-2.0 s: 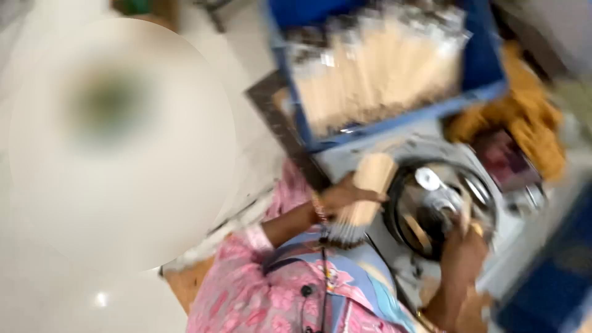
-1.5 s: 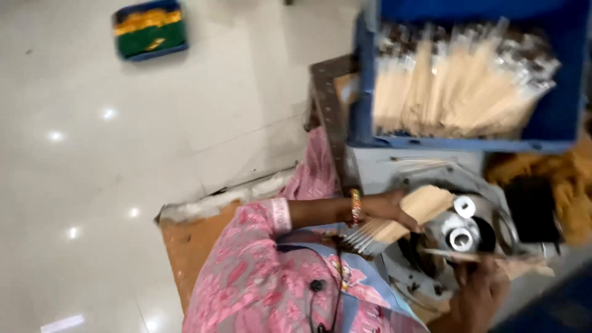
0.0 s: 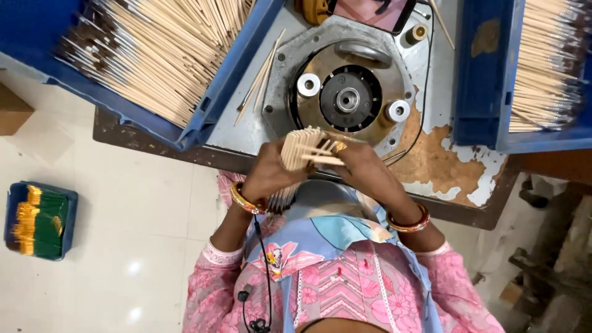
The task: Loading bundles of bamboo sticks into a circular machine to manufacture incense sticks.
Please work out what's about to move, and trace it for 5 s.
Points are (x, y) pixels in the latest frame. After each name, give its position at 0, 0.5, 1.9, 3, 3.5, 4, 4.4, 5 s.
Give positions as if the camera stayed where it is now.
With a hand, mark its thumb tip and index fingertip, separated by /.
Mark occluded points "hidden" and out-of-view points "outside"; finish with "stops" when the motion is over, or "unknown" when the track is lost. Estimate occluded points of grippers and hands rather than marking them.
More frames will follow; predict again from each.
bundle of wooden brush sticks: (293, 165) (268, 162) (291, 156) (272, 162) (282, 156) (263, 162) (289, 159) (262, 158)
small bunch of wooden brush sticks: (324, 155) (365, 103) (323, 144) (356, 93) (314, 149) (346, 94) (317, 141) (361, 94)
left hand: (309, 171)/(308, 147) (269, 140)/(272, 133) (304, 165)/(305, 137) (276, 135)/(278, 131) (301, 164)/(299, 139) (272, 153)/(274, 144) (301, 166)/(302, 141) (270, 146)/(268, 138)
right hand: (326, 156)/(327, 141) (370, 118)/(376, 106) (328, 159)/(329, 148) (374, 110)/(377, 109) (328, 153)/(330, 129) (358, 106)/(362, 91) (325, 159)/(333, 149) (364, 111)/(366, 95)

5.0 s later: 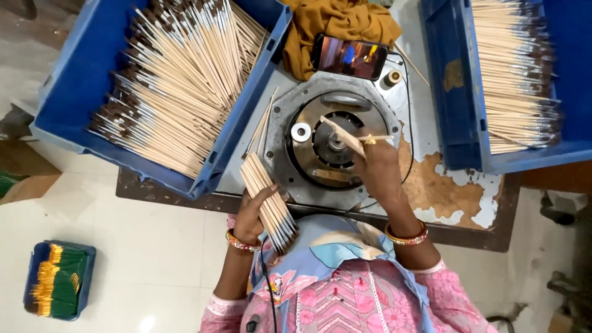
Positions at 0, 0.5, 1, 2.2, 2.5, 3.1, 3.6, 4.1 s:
bundle of wooden brush sticks: (268, 202) (268, 207) (277, 205) (274, 208) (286, 201) (275, 196) (279, 204) (280, 198)
small bunch of wooden brush sticks: (345, 137) (335, 135) (342, 139) (338, 139) (315, 186) (336, 130) (339, 137) (324, 171)
left hand: (274, 190)/(273, 183) (275, 199)/(274, 189) (286, 187)/(285, 181) (280, 198)/(280, 189) (304, 206)/(300, 186) (282, 192)/(282, 182) (283, 185)/(282, 177) (297, 203)/(293, 189)
right hand: (350, 151)/(350, 138) (344, 145)/(344, 134) (372, 148)/(366, 135) (349, 150)/(348, 141) (325, 199)/(332, 190) (346, 148)/(345, 136) (359, 150)/(356, 133) (328, 170)/(330, 154)

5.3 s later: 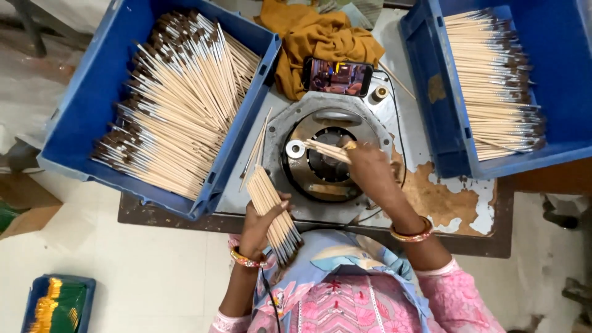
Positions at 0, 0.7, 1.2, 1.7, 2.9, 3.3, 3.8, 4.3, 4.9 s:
small bunch of wooden brush sticks: (331, 151) (329, 179) (325, 146) (333, 150) (323, 147) (359, 159) (327, 150) (327, 152) (315, 191)
left hand: (283, 203)/(282, 197) (292, 212)/(289, 202) (274, 209)/(274, 201) (281, 202)/(282, 196) (273, 211)/(271, 200) (285, 205)/(283, 198) (282, 209)/(279, 200) (274, 201)/(274, 196) (298, 215)/(295, 194)
right hand: (358, 160)/(351, 146) (329, 187)/(330, 177) (334, 156)/(334, 145) (344, 160)/(344, 147) (334, 158)/(338, 152) (337, 170)/(338, 161) (331, 163)/(330, 150) (345, 161)/(342, 144) (317, 203)/(319, 192)

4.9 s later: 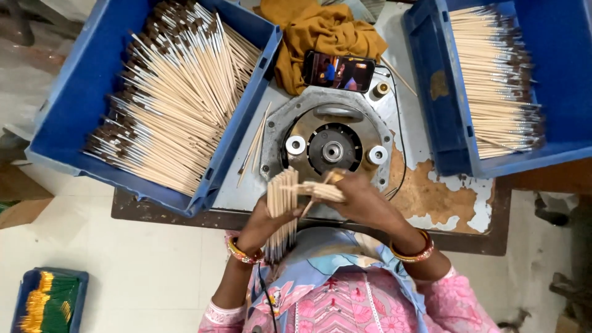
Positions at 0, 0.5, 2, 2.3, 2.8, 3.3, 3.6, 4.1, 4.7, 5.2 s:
bundle of wooden brush sticks: (281, 209) (271, 218) (278, 217) (278, 212) (288, 214) (284, 212) (282, 211) (285, 212) (249, 190) (161, 82)
small bunch of wooden brush sticks: (319, 191) (327, 149) (333, 154) (345, 149) (339, 176) (332, 179) (332, 181) (336, 184) (502, 101) hidden
left hand: (301, 214)/(297, 192) (281, 210)/(279, 200) (281, 204)/(281, 192) (292, 208)/(284, 194) (305, 218)/(302, 204) (303, 218)/(294, 201) (301, 218)/(295, 200) (306, 220)/(300, 203) (263, 181)/(256, 165) (158, 104)/(203, 88)
right hand: (321, 202)/(323, 192) (339, 161)/(339, 146) (347, 159)/(345, 144) (343, 161)/(346, 157) (320, 182)/(323, 181) (318, 177)/(316, 167) (317, 179)/(314, 168) (323, 183)/(319, 172) (485, 122)/(491, 117) (470, 125)/(475, 120)

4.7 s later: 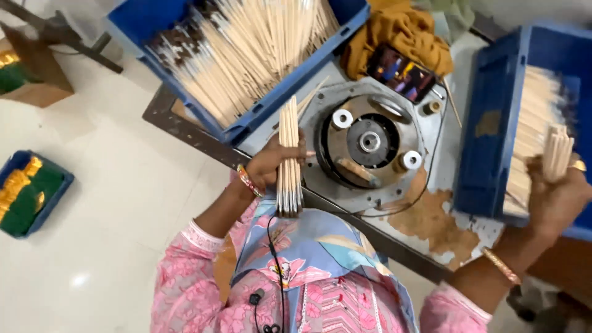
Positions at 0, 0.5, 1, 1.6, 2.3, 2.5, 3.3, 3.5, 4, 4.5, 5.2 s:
bundle of wooden brush sticks: (289, 157) (240, 25) hidden hidden hidden hidden hidden hidden hidden hidden hidden
thick bundle of wooden brush sticks: hidden hidden (240, 11) (203, 53) (216, 14) (204, 34) (299, 172) (306, 187) (303, 186) (294, 189) (303, 180)
small bunch of wooden brush sticks: hidden hidden hidden hidden hidden hidden hidden hidden hidden (389, 144) (397, 157)
left hand: (306, 153)/(303, 136) (228, 46)/(277, 45) (264, 23)/(283, 5) (232, 67)/(238, 59) (247, 19)/outside (232, 39)/(217, 22) (311, 151)/(311, 138) (317, 173)/(320, 158) (316, 180)/(311, 152) (301, 169)/(301, 159) (321, 167)/(317, 149)
right hand: (531, 170)/(538, 167) (514, 169)/(519, 166) (514, 161)/(516, 164) (528, 158)/(527, 162) (527, 157)/(527, 158) (525, 155)/(525, 158) (362, 127)/(366, 111) (308, 151)/(307, 140) (325, 172)/(337, 162) (385, 141)/(385, 150) (392, 173)/(381, 164)

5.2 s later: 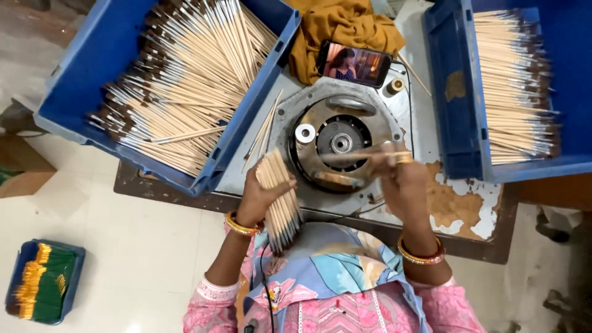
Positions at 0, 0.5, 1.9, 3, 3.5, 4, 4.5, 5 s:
thick bundle of wooden brush sticks: (279, 200) (278, 201) (271, 207) (279, 207) (274, 207) (283, 207) (271, 183) (278, 208)
small bunch of wooden brush sticks: (365, 154) (361, 131) (342, 134) (357, 146) (342, 140) (304, 196) (428, 144) (350, 143)
left hand: (294, 183)/(286, 165) (289, 186)/(273, 164) (273, 182)/(272, 173) (291, 189)/(278, 167) (285, 192)/(279, 171) (299, 200)/(287, 175) (280, 167)/(275, 158) (289, 191)/(279, 168)
right hand: (364, 173)/(352, 165) (344, 145)/(342, 144) (355, 143)/(354, 132) (342, 147)/(337, 146) (362, 150)/(359, 134) (313, 189)/(308, 174) (397, 134)/(394, 134) (349, 157)/(344, 144)

